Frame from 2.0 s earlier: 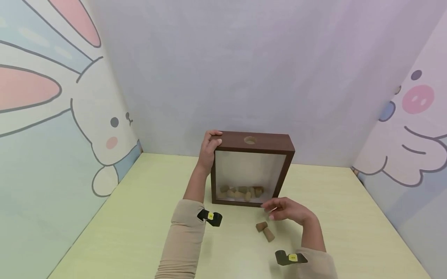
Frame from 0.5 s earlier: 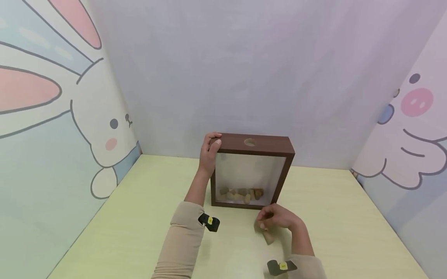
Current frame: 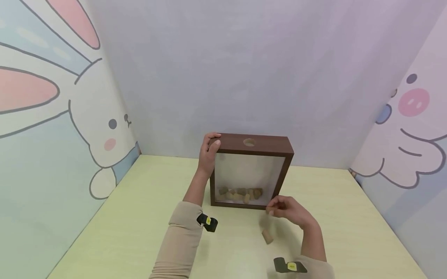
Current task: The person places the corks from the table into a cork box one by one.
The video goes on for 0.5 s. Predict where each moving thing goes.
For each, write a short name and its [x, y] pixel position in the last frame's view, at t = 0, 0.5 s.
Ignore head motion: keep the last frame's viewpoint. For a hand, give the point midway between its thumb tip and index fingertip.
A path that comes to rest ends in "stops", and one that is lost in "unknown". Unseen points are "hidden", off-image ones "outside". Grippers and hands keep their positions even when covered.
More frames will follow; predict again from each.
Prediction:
tan wine cork: [270, 211] [279, 197]
right hand: [271, 213] [279, 199]

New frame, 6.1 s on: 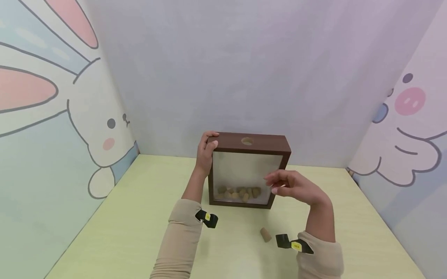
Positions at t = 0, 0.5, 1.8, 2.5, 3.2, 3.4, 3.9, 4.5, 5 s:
tan wine cork: [265, 234] [265, 234] [265, 234] [265, 233] [264, 213] [265, 211] [268, 194] [274, 177] [278, 164]
right hand: [272, 188] [273, 206] [269, 231] [266, 236] [266, 219] [266, 214] [268, 196] [276, 180] [280, 167]

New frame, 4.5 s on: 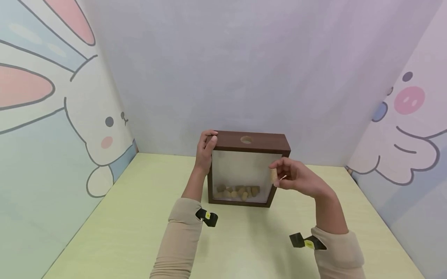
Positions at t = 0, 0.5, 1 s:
tan wine cork: [274, 176] [277, 163] [271, 144]
right hand: [276, 179] [279, 166] [273, 146]

